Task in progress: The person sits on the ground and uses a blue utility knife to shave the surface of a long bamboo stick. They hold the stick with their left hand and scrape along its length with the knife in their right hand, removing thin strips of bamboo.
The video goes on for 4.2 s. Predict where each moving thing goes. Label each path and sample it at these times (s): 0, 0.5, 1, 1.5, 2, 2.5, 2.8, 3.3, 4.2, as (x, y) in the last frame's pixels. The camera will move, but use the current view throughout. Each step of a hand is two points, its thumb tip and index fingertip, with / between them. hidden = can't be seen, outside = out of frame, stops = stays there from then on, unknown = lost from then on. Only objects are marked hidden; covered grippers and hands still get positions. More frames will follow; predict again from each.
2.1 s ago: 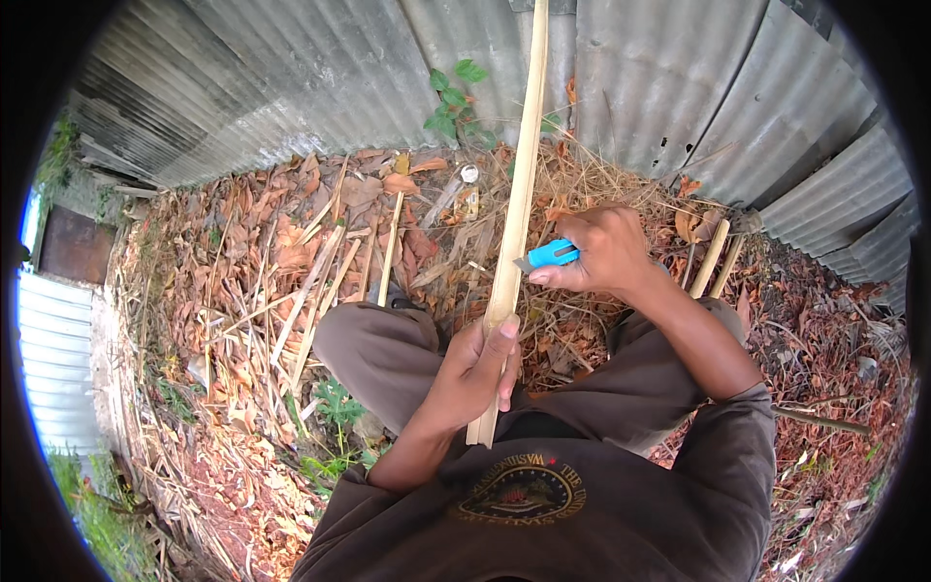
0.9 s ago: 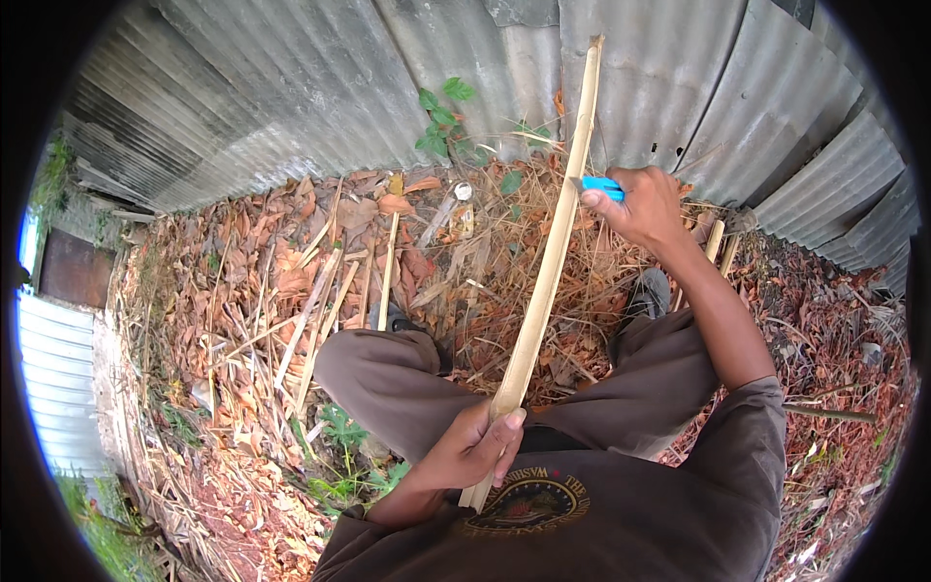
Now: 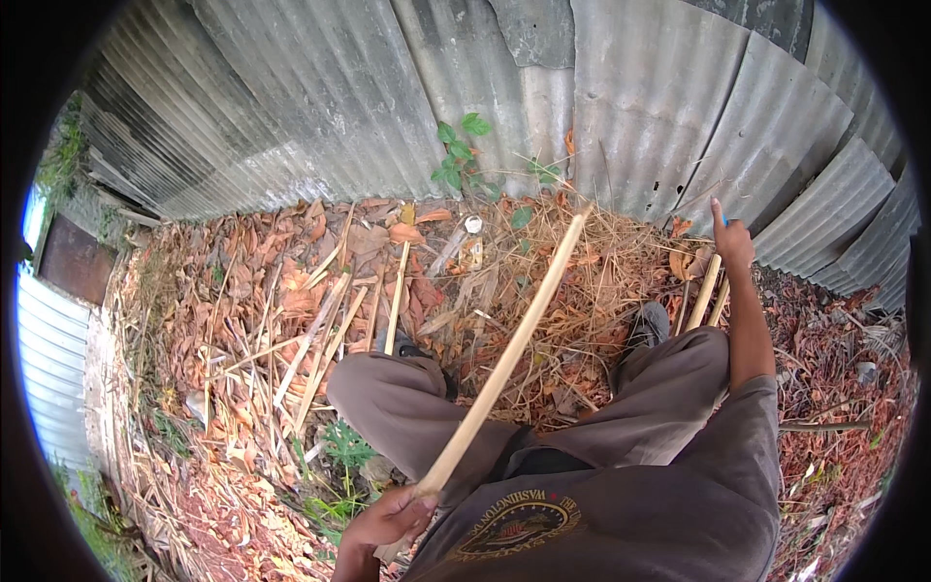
long split bamboo stick: (500, 372) (540, 253) (554, 251) (561, 267) (553, 275) (579, 290) (555, 287) (568, 296) (592, 363)
blue utility knife: (719, 217) (589, 264) (571, 292) (581, 266) (570, 289) (622, 219) (584, 264) (607, 235) (694, 210)
left hand: (437, 500)/(436, 512) (526, 364)/(535, 358) (541, 366)/(531, 342) (537, 387)/(528, 361) (521, 394)/(512, 365) (529, 419)/(521, 387) (520, 403)/(508, 372) (520, 425)/(509, 393) (489, 488)/(494, 464)
right hand: (712, 199)/(729, 224) (569, 275)/(601, 269) (551, 314)/(587, 290) (561, 280)/(603, 267) (550, 306)/(588, 288) (591, 233)/(621, 245) (560, 279)/(597, 266) (596, 225)/(628, 231) (695, 194)/(714, 219)

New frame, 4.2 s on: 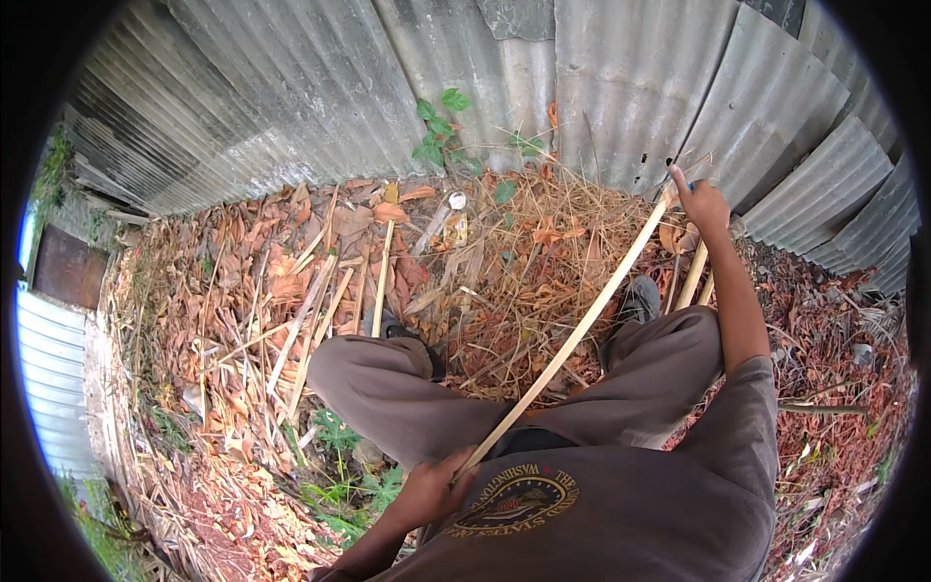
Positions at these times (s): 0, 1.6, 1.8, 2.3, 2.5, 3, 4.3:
long split bamboo stick: (576, 338) (523, 245) (525, 241) (547, 277) (552, 293) (542, 324) (513, 329)
blue utility knife: (681, 180) (543, 265) (548, 248) (605, 169) (633, 148) (640, 172) (625, 144)
left hand: (474, 469)/(478, 444) (489, 394)/(478, 362) (488, 393)/(477, 357) (488, 434)/(483, 397) (481, 452)/(479, 420) (460, 465)/(460, 439) (440, 464)/(440, 446)
right hand: (681, 164)/(702, 190) (518, 292)/(563, 262) (526, 263)/(573, 242) (583, 177)/(620, 184) (624, 140)/(655, 159) (623, 178)/(654, 173) (600, 142)/(595, 163)

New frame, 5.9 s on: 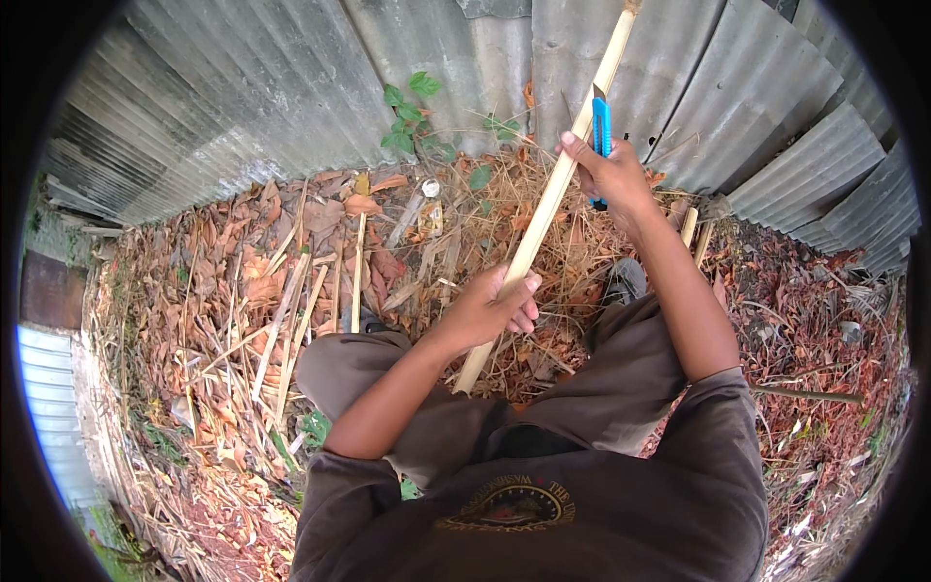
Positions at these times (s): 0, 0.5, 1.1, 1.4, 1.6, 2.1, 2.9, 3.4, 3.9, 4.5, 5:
long split bamboo stick: (550, 204) (495, 190) (485, 202) (479, 206) (486, 209) (539, 287) (509, 182) (482, 196) (486, 199) (524, 225) (536, 301)
blue utility knife: (601, 141) (539, 207) (536, 166) (522, 217) (534, 203) (657, 123) (544, 215) (520, 218) (523, 218) (579, 128) (661, 134)
left hand: (534, 276)/(535, 286) (491, 248)/(503, 268) (491, 260)/(499, 280) (483, 274)/(490, 292) (484, 291)/(490, 306) (483, 389)/(485, 398) (501, 260)/(507, 279) (481, 274)/(487, 290) (482, 287)/(490, 302) (511, 337)/(512, 352) (477, 413)/(477, 425)
right hand: (564, 135)/(562, 156) (516, 215)/(559, 212) (511, 191)/(558, 185) (496, 236)/(541, 214) (509, 214)/(551, 189) (641, 111)/(659, 142) (519, 233)/(564, 213) (491, 247)/(540, 213) (496, 242)/(545, 212) (564, 127)/(599, 132) (644, 129)/(670, 139)

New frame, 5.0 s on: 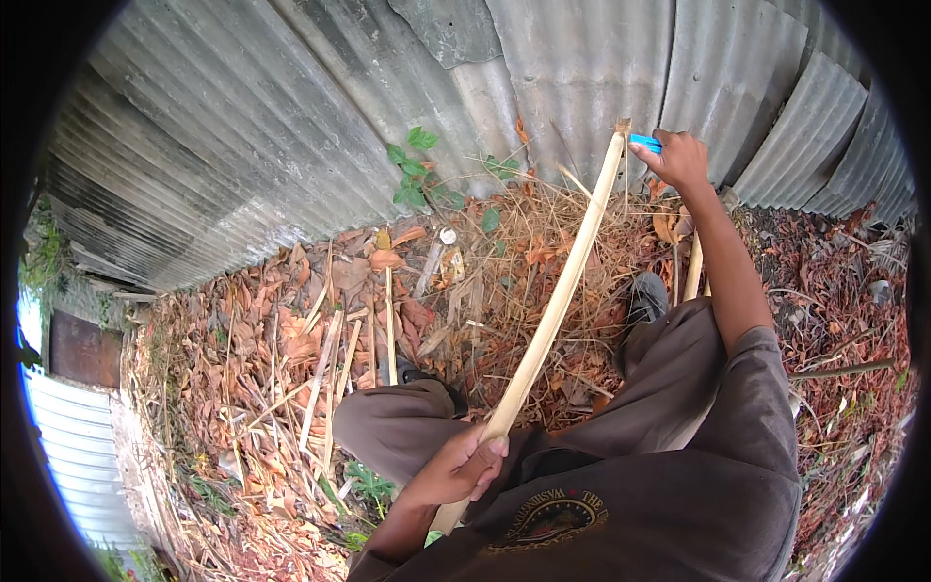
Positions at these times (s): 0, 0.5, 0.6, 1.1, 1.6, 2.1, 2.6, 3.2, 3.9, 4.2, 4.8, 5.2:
long split bamboo stick: (545, 332) (480, 329) (482, 291) (482, 262) (483, 280) (499, 288) (516, 286) (548, 316) (517, 378) (486, 354) (509, 294) (507, 300)
blue utility knife: (646, 144) (679, 173) (636, 164) (529, 297) (524, 298) (535, 264) (554, 231) (611, 133) (624, 168) (645, 159) (547, 313) (551, 286)
left hand: (501, 442)/(503, 453) (469, 424)/(476, 437) (481, 386)/(489, 399) (504, 358)/(514, 368) (507, 377)/(519, 389) (508, 390)/(521, 405) (515, 396)/(525, 410) (517, 457)/(523, 468) (464, 485)/(468, 501) (443, 485)/(452, 498) (501, 359)/(519, 373) (501, 366)/(517, 388)
right hand: (628, 144)/(657, 147) (659, 168)/(686, 191) (616, 170)/(647, 187) (514, 336)/(552, 285) (508, 309)/(546, 276) (516, 271)/(553, 247) (526, 267)/(568, 237) (590, 136)/(616, 151) (613, 153)/(646, 156) (623, 148)/(657, 172) (528, 348)/(558, 310) (529, 316)/(567, 285)

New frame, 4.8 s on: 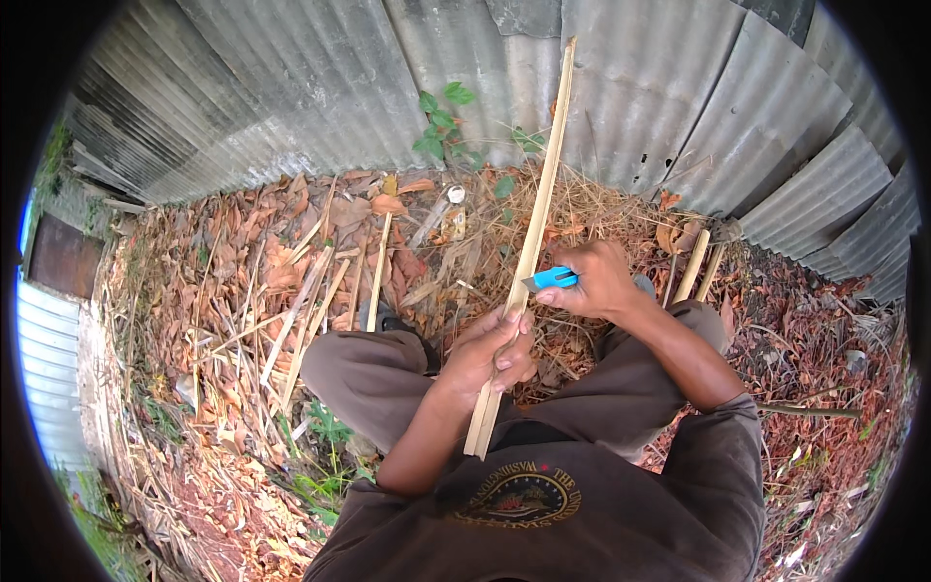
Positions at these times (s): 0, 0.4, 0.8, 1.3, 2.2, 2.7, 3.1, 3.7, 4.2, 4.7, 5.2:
long split bamboo stick: (531, 247) (531, 251) (558, 273) (546, 321) (489, 252) (519, 250) (485, 231) (532, 262) (543, 273) (510, 260) (534, 248)
blue utility knife: (557, 278) (567, 253) (619, 186) (676, 142) (580, 190) (580, 202) (523, 267) (591, 166) (608, 149) (553, 234) (578, 212)
left hand: (509, 309)/(523, 327) (511, 314)/(521, 339) (519, 350)/(525, 378) (476, 426)/(475, 448) (468, 371)/(472, 385) (491, 360)/(496, 378) (480, 316)/(494, 337) (505, 356)/(512, 379) (511, 376)/(516, 398) (486, 334)/(498, 361) (500, 347)/(509, 378)
right hand: (534, 306)/(566, 279) (543, 275)/(580, 258) (584, 195)/(617, 203) (660, 134)/(683, 153) (548, 192)/(551, 214) (533, 209)/(540, 220) (497, 297)/(539, 269) (555, 180)/(590, 190) (572, 159)/(606, 173) (530, 245)/(571, 225) (544, 242)/(591, 204)

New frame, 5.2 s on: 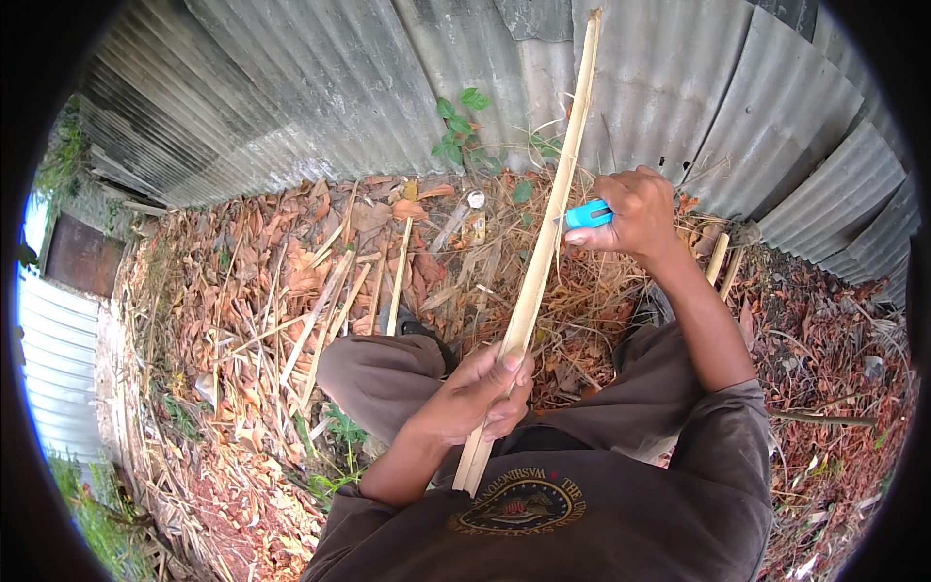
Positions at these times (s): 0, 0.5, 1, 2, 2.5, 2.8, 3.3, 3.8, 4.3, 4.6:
long split bamboo stick: (544, 252) (556, 252) (502, 317) (520, 244) (517, 250) (546, 276) (522, 300) (535, 254) (538, 259) (551, 273)
blue utility knife: (589, 215) (619, 120) (743, 184) (555, 271) (553, 258) (607, 173) (708, 156) (569, 260) (580, 233) (607, 192)
left hand: (510, 349)/(519, 380) (522, 365)/(525, 395) (467, 420)/(467, 437) (509, 345)/(512, 367) (507, 354)/(511, 378) (515, 378)/(517, 407) (478, 405)/(481, 430) (509, 331)/(519, 362) (517, 343)/(522, 375) (515, 358)/(522, 389)
right hand: (555, 246)/(603, 207) (592, 156)/(627, 156) (735, 163)/(742, 198) (533, 302)/(578, 258) (527, 282)/(576, 252) (573, 193)/(612, 179) (698, 138)/(709, 175) (544, 286)/(589, 255) (552, 255)/(599, 229) (577, 206)/(618, 209)

